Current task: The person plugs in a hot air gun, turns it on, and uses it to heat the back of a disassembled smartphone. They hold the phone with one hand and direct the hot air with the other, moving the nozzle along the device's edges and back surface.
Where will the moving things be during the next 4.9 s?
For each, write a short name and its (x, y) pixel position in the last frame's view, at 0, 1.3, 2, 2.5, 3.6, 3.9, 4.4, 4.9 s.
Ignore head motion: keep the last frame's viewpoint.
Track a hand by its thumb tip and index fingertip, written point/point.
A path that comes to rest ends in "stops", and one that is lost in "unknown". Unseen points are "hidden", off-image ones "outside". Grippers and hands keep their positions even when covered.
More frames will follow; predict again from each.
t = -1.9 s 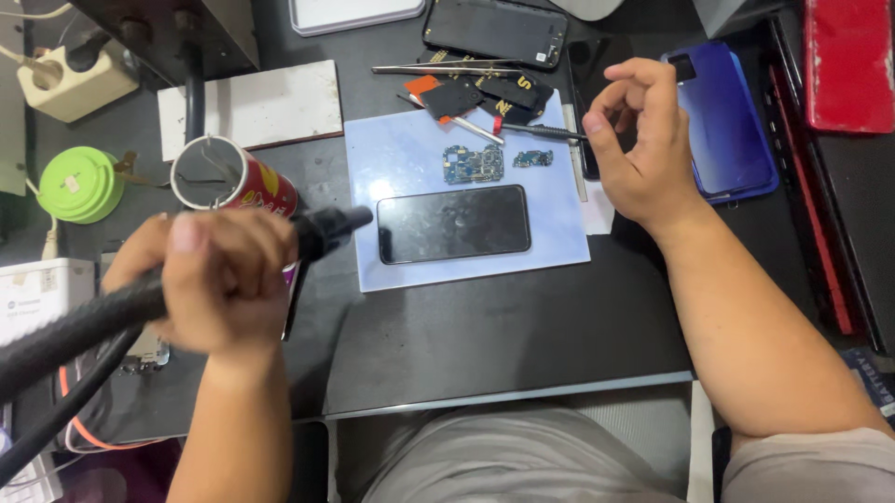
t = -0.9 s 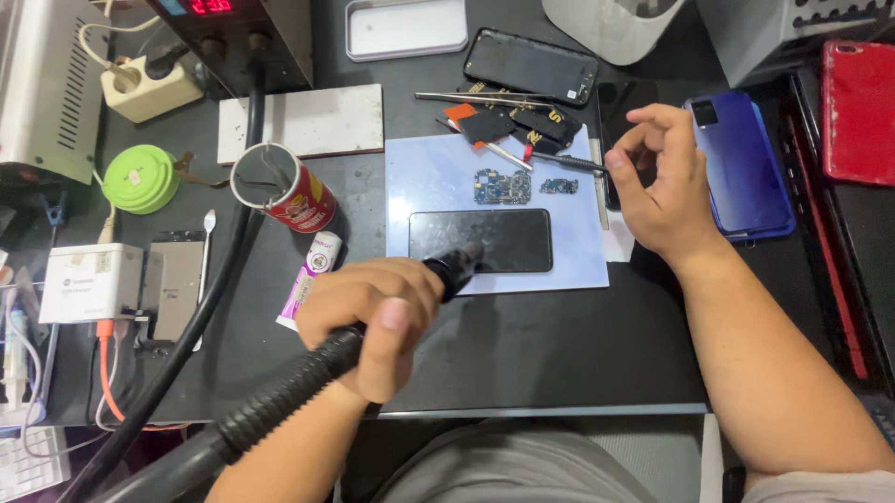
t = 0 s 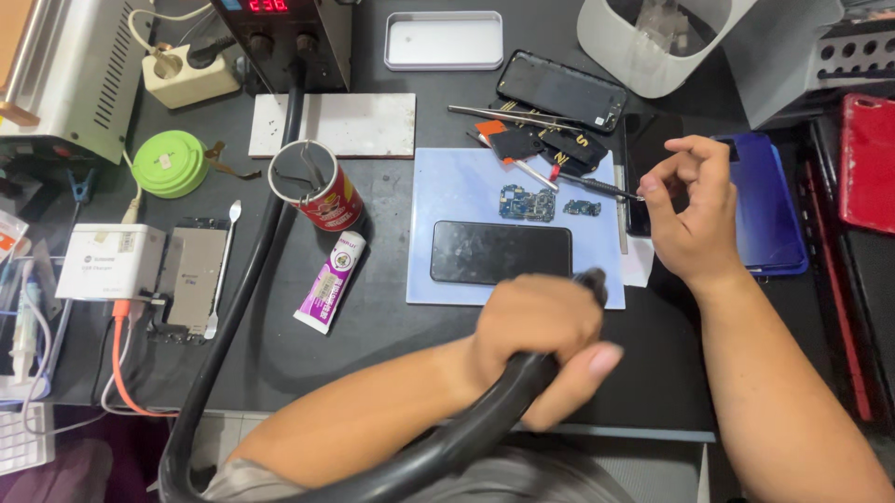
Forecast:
black hot air gun with hose: (552, 340) (422, 247) (514, 249) (441, 196) (502, 247) (425, 269) (472, 254) (444, 282)
left hand: (604, 347)/(553, 369) (468, 220)/(449, 257) (562, 229)/(516, 263) (454, 158)/(427, 213) (537, 223)/(499, 264) (451, 252)/(422, 287) (497, 231)/(461, 271) (436, 266)/(416, 300)
right hand: (644, 176)/(676, 148) (633, 178)/(660, 148) (584, 291)/(579, 183) (581, 268)/(593, 177) (655, 199)/(647, 142) (653, 198)/(648, 142) (651, 188)/(650, 135) (646, 192)/(650, 142)

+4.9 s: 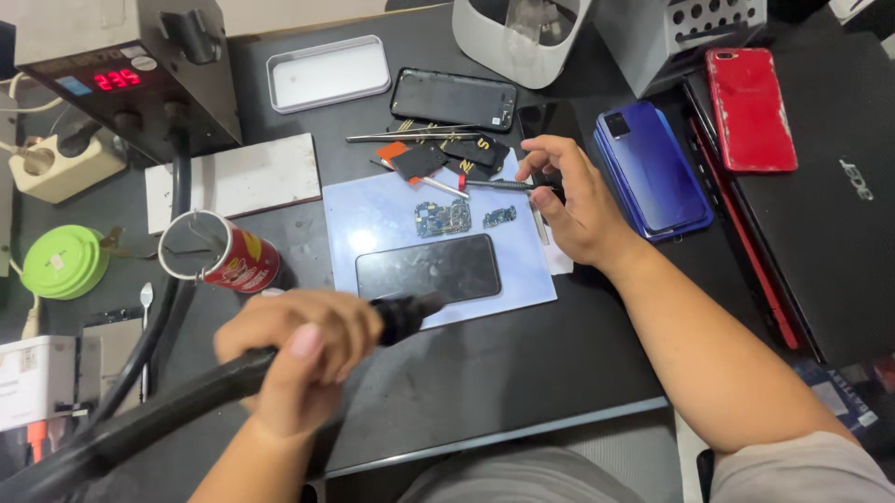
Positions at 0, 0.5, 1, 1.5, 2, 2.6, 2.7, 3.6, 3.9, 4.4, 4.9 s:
black hot air gun with hose: (324, 344) (266, 262) (405, 335) (226, 355) (362, 281) (334, 379) (295, 378) (415, 298) (431, 361) (272, 387) (243, 322)
left hand: (305, 334)/(303, 367) (236, 225)/(247, 273) (415, 315)/(398, 358) (197, 339)/(208, 384) (376, 243)/(369, 290) (350, 356)/(330, 397) (298, 362)/(288, 401) (436, 264)/(425, 301) (450, 340)/(429, 378) (259, 384)/(253, 419) (221, 300)/(230, 336)

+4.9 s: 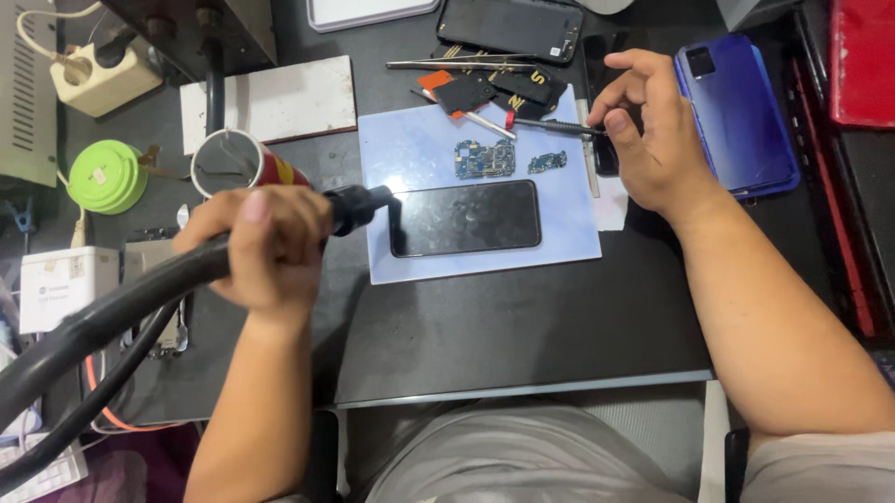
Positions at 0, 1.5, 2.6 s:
black hot air gun with hose: (280, 232) (276, 293) (470, 288)
left hand: (256, 206)/(267, 246) (256, 278)/(261, 310) (496, 265)/(463, 307)

